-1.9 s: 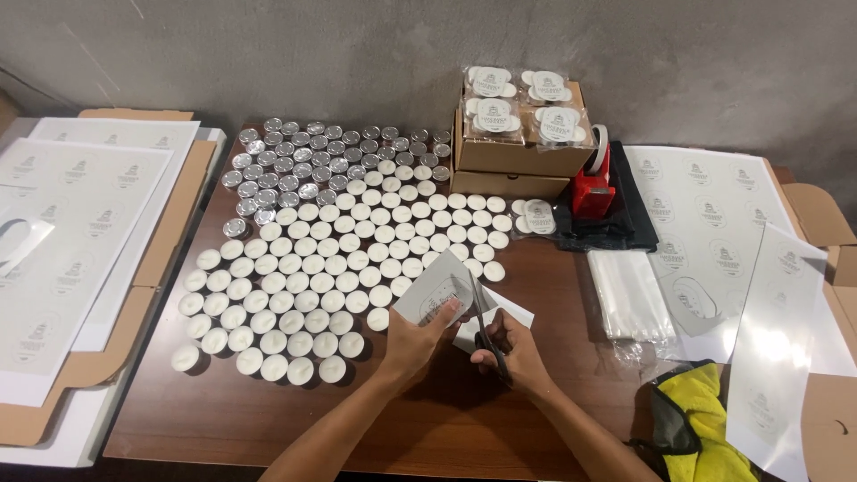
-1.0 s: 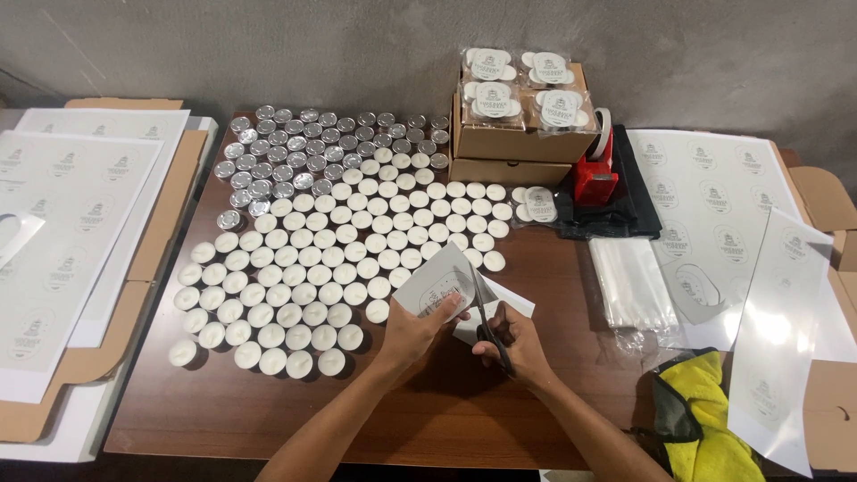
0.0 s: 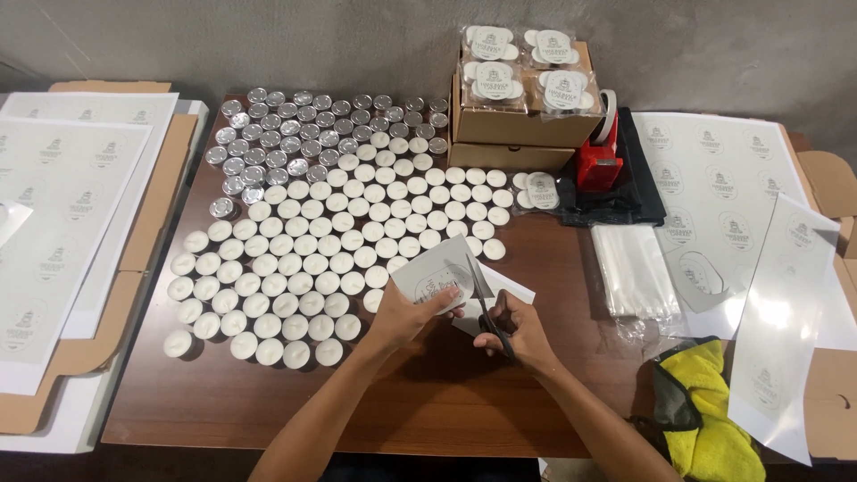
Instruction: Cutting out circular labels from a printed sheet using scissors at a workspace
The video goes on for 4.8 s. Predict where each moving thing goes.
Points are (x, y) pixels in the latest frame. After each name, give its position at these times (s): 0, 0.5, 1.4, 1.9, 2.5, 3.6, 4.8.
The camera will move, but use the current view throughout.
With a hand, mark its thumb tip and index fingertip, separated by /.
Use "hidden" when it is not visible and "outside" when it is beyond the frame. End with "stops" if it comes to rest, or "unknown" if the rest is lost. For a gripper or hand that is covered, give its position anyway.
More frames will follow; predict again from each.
left hand: (460, 291)/(459, 284) (462, 293)/(458, 281) (456, 299)/(454, 292) (451, 303)/(450, 292) (433, 285)/(437, 277) (463, 284)/(460, 287) (464, 290)/(460, 293)

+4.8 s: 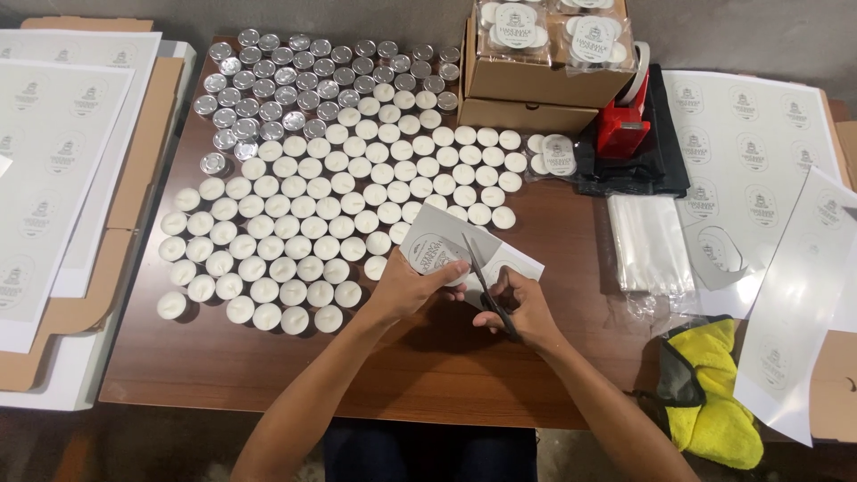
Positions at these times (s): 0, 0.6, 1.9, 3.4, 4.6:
left hand: (470, 263)/(466, 266) (468, 271)/(460, 270) (462, 254)/(465, 277) (465, 262)/(462, 281) (473, 269)/(468, 289)

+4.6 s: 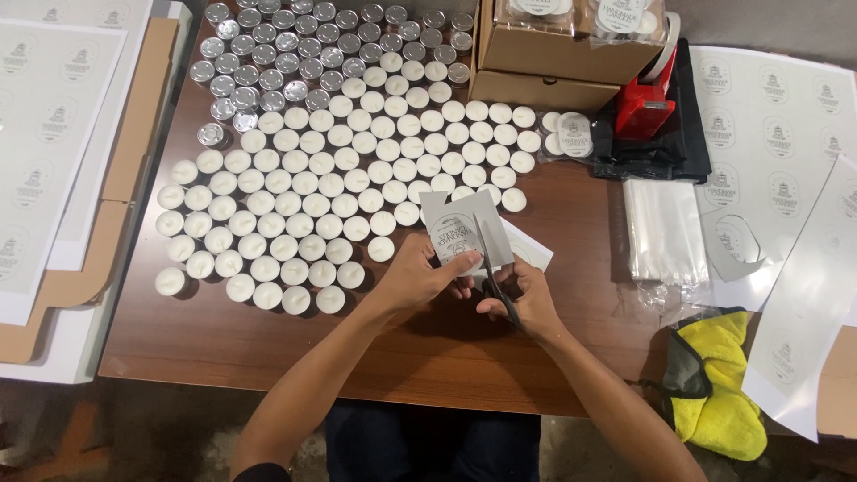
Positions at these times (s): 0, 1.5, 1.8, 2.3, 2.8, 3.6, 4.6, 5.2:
black-handled scissors: (491, 278) (493, 272) (491, 277) (532, 284) (506, 287) (498, 278) stops
oval printed label: (455, 240) (465, 249) (461, 248) (417, 227) (449, 246) (457, 257) (459, 260) (458, 264)
left hand: (480, 253)/(474, 274) (487, 262)/(480, 284) (469, 232)/(471, 249) (432, 209)/(433, 229) (464, 233)/(462, 251) (477, 255)/(484, 257) (475, 254)/(481, 264) (475, 263)/(482, 271)
right hand: (477, 310)/(497, 287) (474, 303)/(489, 273) (468, 300)/(489, 265) (519, 318)/(534, 292) (491, 316)/(508, 291) (487, 321)/(506, 285) (495, 317)/(515, 287) (495, 321)/(514, 285)

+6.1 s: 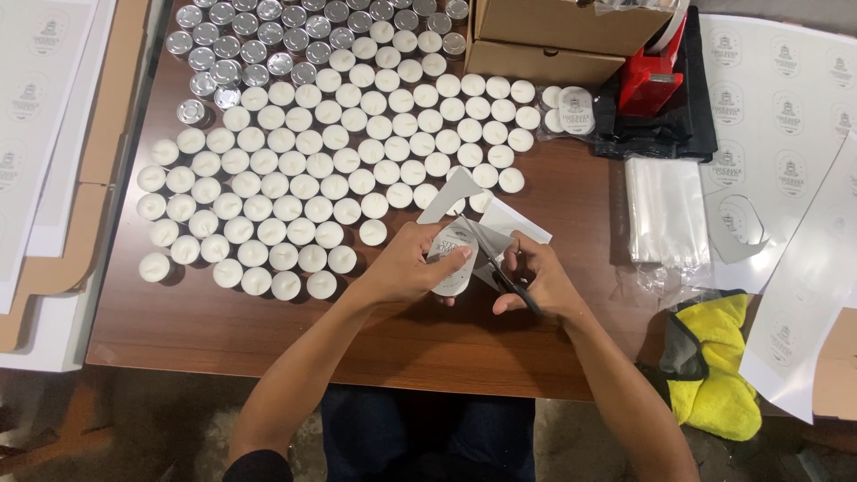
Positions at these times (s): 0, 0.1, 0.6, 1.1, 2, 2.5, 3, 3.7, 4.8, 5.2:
oval printed label: (453, 257) (452, 257) (451, 258) (450, 241) (450, 245) (447, 246) (446, 249) (457, 239) (445, 229) (446, 230)
left hand: (470, 253)/(472, 265) (473, 252)/(475, 264) (467, 255)/(469, 267) (473, 225)/(476, 242) (476, 233)/(479, 247) (472, 237)/(473, 252) (473, 241)/(472, 256) (464, 226)/(472, 232) (479, 227)/(476, 239) (479, 232)/(476, 241)
right hand: (492, 311)/(512, 269) (492, 310)/(513, 269) (491, 312)/(512, 270) (475, 302)/(505, 271) (485, 305)/(511, 268) (487, 307)/(511, 267) (486, 310)/(509, 267) (487, 302)/(513, 262) (476, 295)/(509, 270) (478, 300)/(508, 268)

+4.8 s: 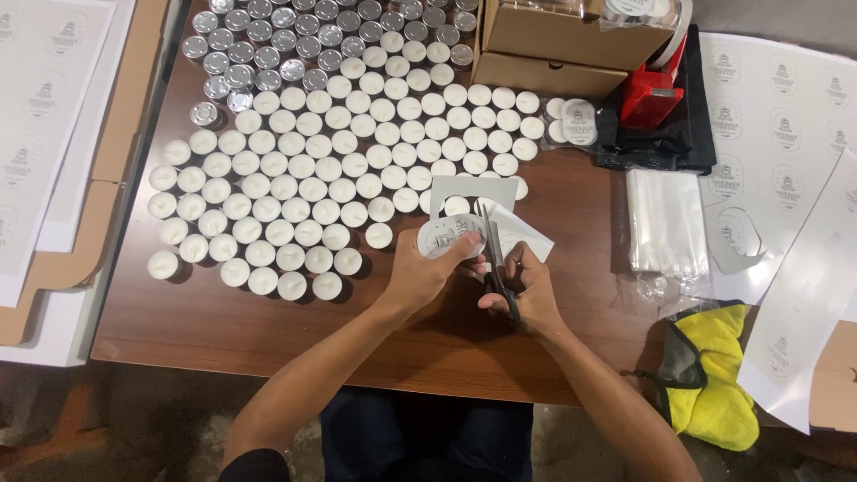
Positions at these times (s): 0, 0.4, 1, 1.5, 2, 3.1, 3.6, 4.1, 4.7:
black-handled scissors: (495, 268) (496, 267) (495, 268) (495, 269) (495, 271) (495, 274) (513, 267) (574, 239) (580, 267)
oval printed label: (450, 237) (451, 238) (452, 240) (450, 242) (447, 243) (447, 246) (451, 247) (466, 259) (472, 276)
paper offcut with oval hole: (473, 201) (477, 199) (470, 204) (472, 205) (470, 211) (473, 215) (462, 238) stops
left hand: (483, 236)/(480, 247) (483, 241)/(480, 250) (481, 246)/(480, 252) (481, 249)/(476, 257) (477, 251)/(471, 257) (475, 259)/(467, 265) (477, 265)/(471, 266) (486, 278)/(475, 273) (490, 306)/(481, 285)
right hand: (478, 303)/(511, 279) (480, 308)/(510, 277) (482, 311)/(511, 276) (484, 314)/(512, 275) (485, 312)/(510, 276) (485, 312)/(509, 276) (495, 298)/(524, 266) (563, 263)/(594, 250) (555, 298)/(603, 286)

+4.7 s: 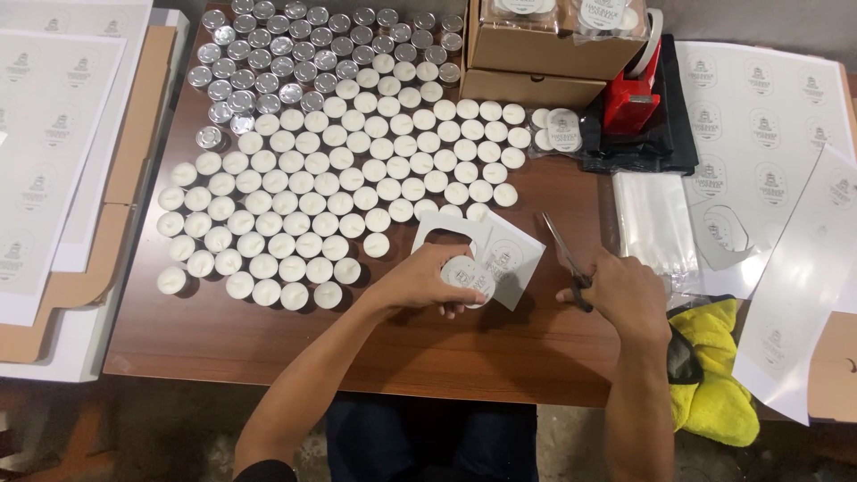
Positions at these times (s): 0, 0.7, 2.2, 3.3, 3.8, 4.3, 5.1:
black-handled scissors: (573, 268) (557, 265) (582, 284) (609, 310) stops
oval printed label: (467, 278) (475, 291) (582, 215) stops
paper offcut with oval hole: (449, 237) (449, 237) (449, 237) (441, 248) (440, 246) (712, 224) (743, 246)
left hand: (485, 306)/(477, 287) (485, 320)/(479, 311) (484, 348)/(462, 347) (481, 360)/(457, 355) stops
right hand: (551, 299)/(597, 285) (488, 302)/(486, 282) (563, 300)/(602, 294) (437, 268)/(448, 211) (441, 252)/(449, 223) (748, 202)/(747, 196) (497, 298)/(549, 237)

